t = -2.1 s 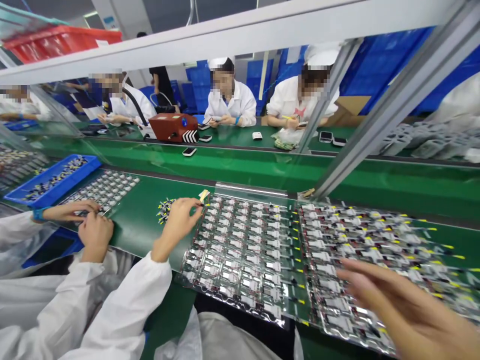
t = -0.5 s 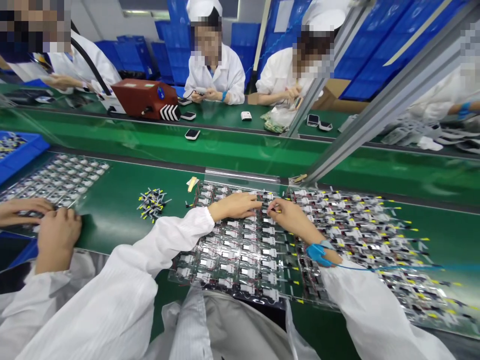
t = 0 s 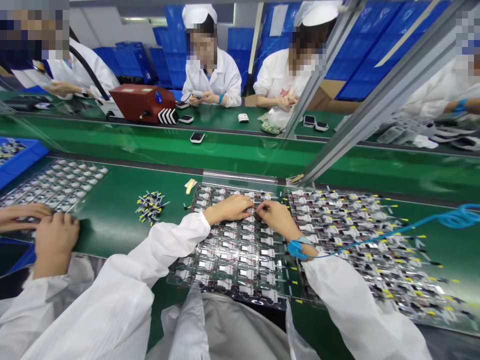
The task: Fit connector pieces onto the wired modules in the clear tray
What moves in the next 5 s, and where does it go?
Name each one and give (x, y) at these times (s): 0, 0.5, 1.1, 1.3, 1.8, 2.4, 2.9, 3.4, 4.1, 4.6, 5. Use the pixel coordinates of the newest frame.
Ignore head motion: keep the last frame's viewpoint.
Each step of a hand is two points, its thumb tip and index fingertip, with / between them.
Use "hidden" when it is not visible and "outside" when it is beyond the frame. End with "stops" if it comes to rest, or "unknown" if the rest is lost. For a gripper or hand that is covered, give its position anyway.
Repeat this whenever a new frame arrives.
small black connector with yellow tab: hidden hidden hidden hidden hidden hidden hidden hidden (157, 211) (230, 227) (247, 236)
left hand: (249, 214)/(252, 210) (251, 213)/(252, 209) (251, 212)/(252, 209) (251, 211)/(251, 208) (251, 212)/(251, 208) (250, 211)/(249, 209) (251, 213)/(251, 209) (170, 207)/(177, 198) (165, 206)/(168, 202) (231, 221)/(228, 219) (250, 233)/(245, 231)
right hand: (261, 212)/(256, 213) (261, 209)/(257, 209) (259, 210)/(255, 210) (260, 211)/(256, 210) (260, 210)/(255, 211) (259, 210)/(255, 212) (258, 210)/(254, 209) (284, 217)/(281, 215) (294, 227)/(290, 223) (246, 241)/(244, 229) (248, 240)/(242, 233)

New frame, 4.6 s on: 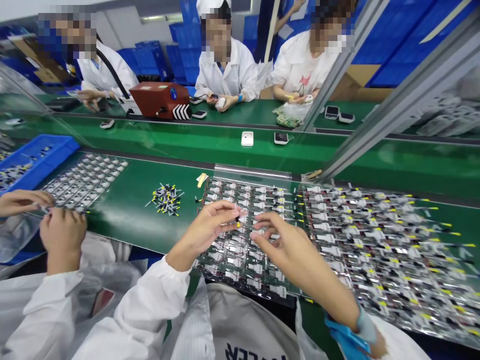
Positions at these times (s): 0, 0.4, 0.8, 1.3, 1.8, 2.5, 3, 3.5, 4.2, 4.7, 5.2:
small black connector with yellow tab: (239, 219) (256, 228) (285, 214) (278, 213) (274, 210) (268, 211) stops
left hand: (240, 213)/(237, 211) (259, 225)/(254, 223) (248, 215)/(260, 219) (254, 213)/(261, 218) (262, 216)/(265, 214) stops
right hand: (254, 233)/(253, 221) (257, 232)/(251, 226) (287, 220)/(281, 217) (278, 218)/(276, 218) (278, 214)/(272, 213) (272, 214)/(268, 214) stops

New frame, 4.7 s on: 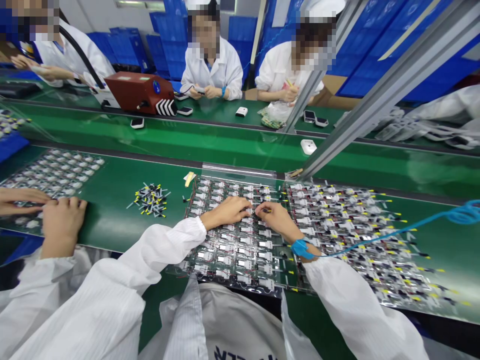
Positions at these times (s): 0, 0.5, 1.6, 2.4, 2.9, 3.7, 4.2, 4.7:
small black connector with yellow tab: hidden hidden hidden hidden (164, 205) (153, 196) (242, 241) (251, 245)
left hand: (250, 214)/(252, 209) (250, 213)/(252, 209) (249, 214)/(251, 211) (157, 211)/(162, 208) (165, 205)/(164, 203) (156, 200)/(154, 196) (234, 239)/(230, 240) (253, 245)/(247, 248)
right hand: (258, 212)/(255, 213) (257, 211)/(255, 213) (256, 212)/(252, 214) (276, 221)/(274, 221) (290, 223)/(286, 220) (298, 235)/(293, 230) (250, 251)/(246, 239) (254, 245)/(250, 242)

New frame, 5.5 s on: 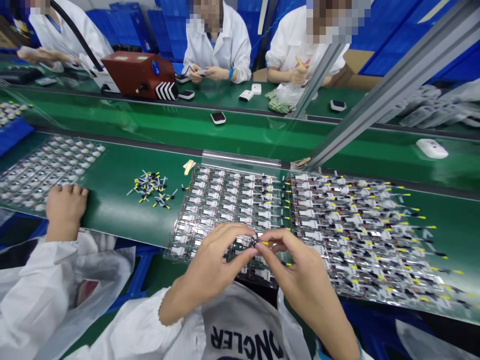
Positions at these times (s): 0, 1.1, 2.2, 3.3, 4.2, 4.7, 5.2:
small black connector with yellow tab: (256, 240) (265, 211) (254, 206) (255, 206) (253, 207) hidden hidden
left hand: (252, 245)/(254, 239) (240, 211)/(248, 213) (248, 211)/(254, 206) (251, 211)/(256, 208) (251, 211)/(256, 208) (243, 218)/(253, 210) (193, 267)/(178, 233)
right hand: (260, 244)/(259, 243) (264, 214)/(263, 214) (256, 208)/(254, 207) (258, 209)/(255, 210) (256, 208)/(252, 209) (281, 225)/(277, 218) (248, 298)/(243, 282)

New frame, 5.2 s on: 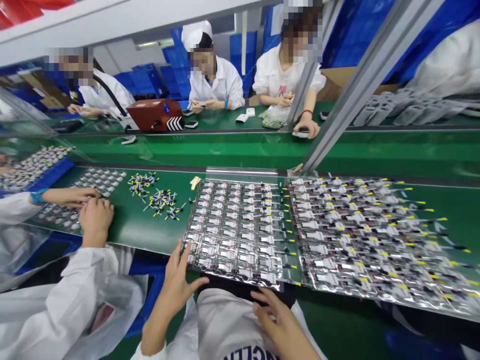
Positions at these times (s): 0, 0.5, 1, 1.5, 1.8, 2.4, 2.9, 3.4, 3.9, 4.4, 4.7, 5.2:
small black connector with yellow tab: hidden hidden (186, 204) (188, 201) (260, 267) (267, 246) (268, 236) (258, 238) (190, 203) (196, 181) hidden hidden
small black connector with yellow tab: hidden hidden hidden hidden hidden hidden hidden hidden hidden hidden (182, 212) (219, 223)
clear tray of wired modules: (238, 229) (239, 218) stops
left hand: (203, 275)/(188, 241) (207, 257)/(189, 229) (184, 205)/(189, 201) (190, 204)/(192, 203) (252, 266)/(259, 266) (231, 222)/(244, 222) (244, 222)/(252, 225) (254, 237)/(258, 231) (190, 205)/(192, 204) (191, 183)/(196, 183) (178, 215)/(181, 212) (217, 223)/(220, 225)
right hand: (255, 302)/(252, 290) (258, 271)/(253, 281) (255, 283)/(251, 291) (252, 293)/(251, 308) (261, 275)/(258, 265) (264, 245)/(267, 247) (267, 235)/(267, 236) (259, 239)/(262, 239) (246, 241)/(246, 238) (260, 246)/(259, 242) (263, 246)/(261, 242) (252, 243)/(252, 232)

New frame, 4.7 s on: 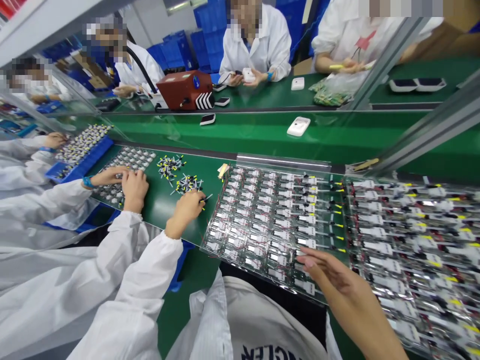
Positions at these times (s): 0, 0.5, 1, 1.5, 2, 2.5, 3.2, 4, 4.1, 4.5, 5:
small black connector with yellow tab: (205, 199) (250, 223) (331, 239) (324, 242) (315, 231) (296, 222) (291, 220) (290, 220) (290, 219) (289, 221) (293, 219)
left hand: (202, 201)/(205, 198) (248, 223)/(251, 224) (270, 231)/(289, 226) (275, 220)/(288, 224) (280, 224)/(286, 223) (285, 224)/(289, 219) (283, 224)/(289, 218) (283, 223)/(288, 218) (283, 224)/(288, 218) (284, 225)/(287, 219) (277, 223)/(284, 215)
right hand: (305, 262)/(299, 252) (297, 261)/(293, 242) (326, 241)/(331, 237) (316, 238)/(324, 239) (307, 228)/(310, 224) (298, 223)/(296, 225) (295, 223)/(291, 223) (294, 223)/(290, 224) (294, 222)/(289, 223) (293, 222)/(288, 223) (298, 225)/(295, 219)

